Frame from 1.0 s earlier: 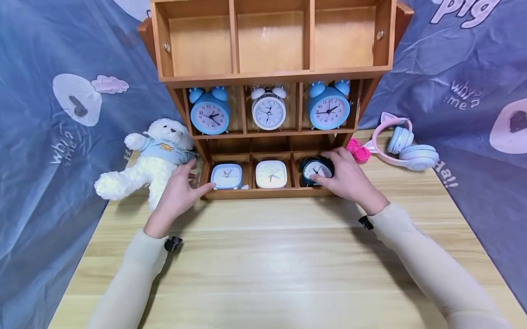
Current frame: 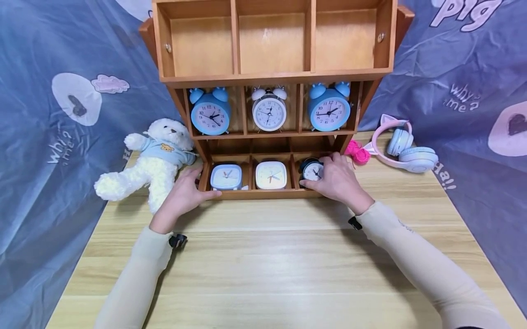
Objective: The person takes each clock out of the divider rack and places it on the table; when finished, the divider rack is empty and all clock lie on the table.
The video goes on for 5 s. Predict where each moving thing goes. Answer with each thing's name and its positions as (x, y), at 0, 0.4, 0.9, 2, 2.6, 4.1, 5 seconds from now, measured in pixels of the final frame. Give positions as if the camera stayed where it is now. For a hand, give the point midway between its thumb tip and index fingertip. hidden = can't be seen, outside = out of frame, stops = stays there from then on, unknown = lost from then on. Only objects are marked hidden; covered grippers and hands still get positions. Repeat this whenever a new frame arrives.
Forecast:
dark green alarm clock: (314, 172) (314, 171) (314, 170) (327, 167) (352, 170) (365, 177) (365, 177)
right hand: (319, 175) (319, 175) (320, 172) (332, 166) (357, 167) (371, 174) (371, 173)

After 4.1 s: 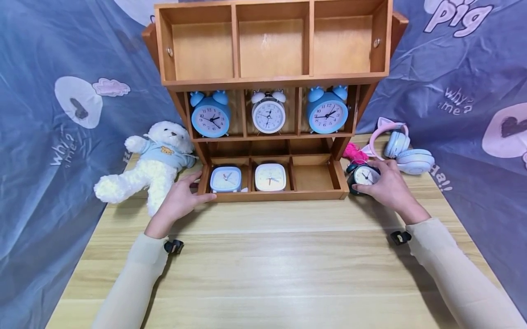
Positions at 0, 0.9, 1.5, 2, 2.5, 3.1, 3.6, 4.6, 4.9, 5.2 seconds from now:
right hand: (369, 175) (368, 174) (368, 174) (370, 171) (368, 165) (350, 166) (321, 171) (281, 170) (277, 171) (274, 169)

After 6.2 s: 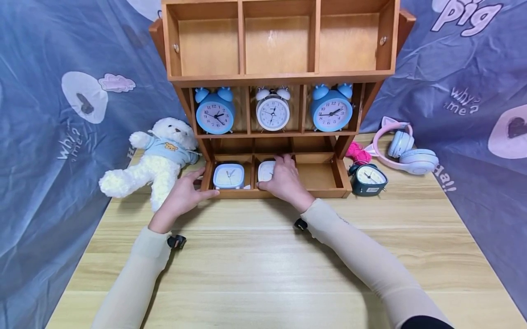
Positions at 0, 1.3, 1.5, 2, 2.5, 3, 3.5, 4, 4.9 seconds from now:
white square alarm clock: (270, 173) (269, 171) (269, 171) (269, 170) (271, 168) (272, 167) (277, 168) (285, 169) (302, 171)
right hand: (271, 171) (270, 170) (269, 170) (269, 170) (270, 169) (272, 168) (277, 168) (286, 169) (303, 170)

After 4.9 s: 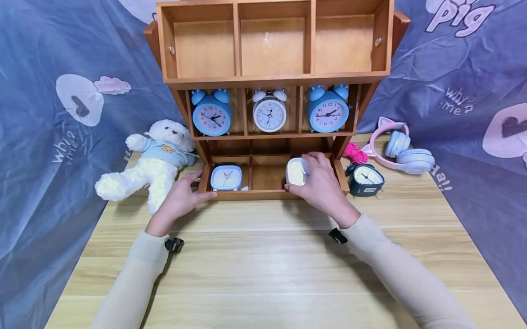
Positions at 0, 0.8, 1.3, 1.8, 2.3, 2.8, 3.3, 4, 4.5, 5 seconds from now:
white square alarm clock: (299, 172) (316, 174) (333, 174) (353, 173) (373, 173) (386, 169) (401, 171) (406, 178) (404, 184) (401, 185)
right hand: (301, 171) (318, 173) (334, 173) (355, 171) (378, 171) (392, 167) (407, 168) (409, 177) (404, 182) (402, 183)

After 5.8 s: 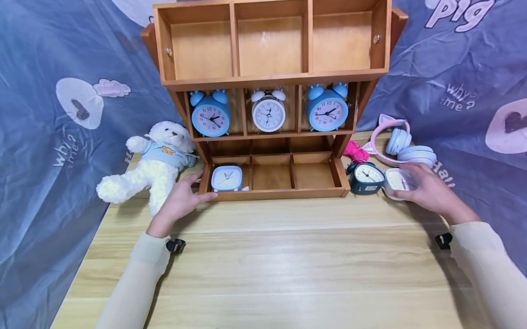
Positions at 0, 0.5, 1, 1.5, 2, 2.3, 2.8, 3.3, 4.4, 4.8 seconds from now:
right hand: (404, 180) (404, 174) (395, 169) (381, 172) (370, 178) (362, 181) (351, 177) (334, 172) (292, 168) (278, 172)

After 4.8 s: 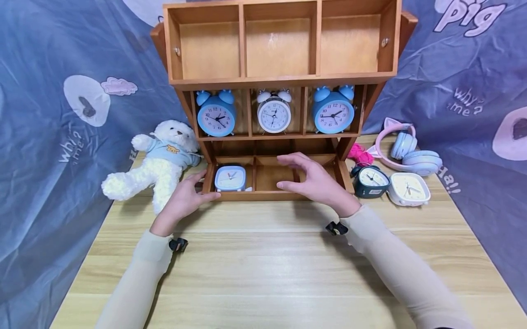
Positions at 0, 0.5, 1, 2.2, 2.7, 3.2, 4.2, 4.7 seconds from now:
right hand: (283, 173) (263, 177) (249, 177) (227, 173) stops

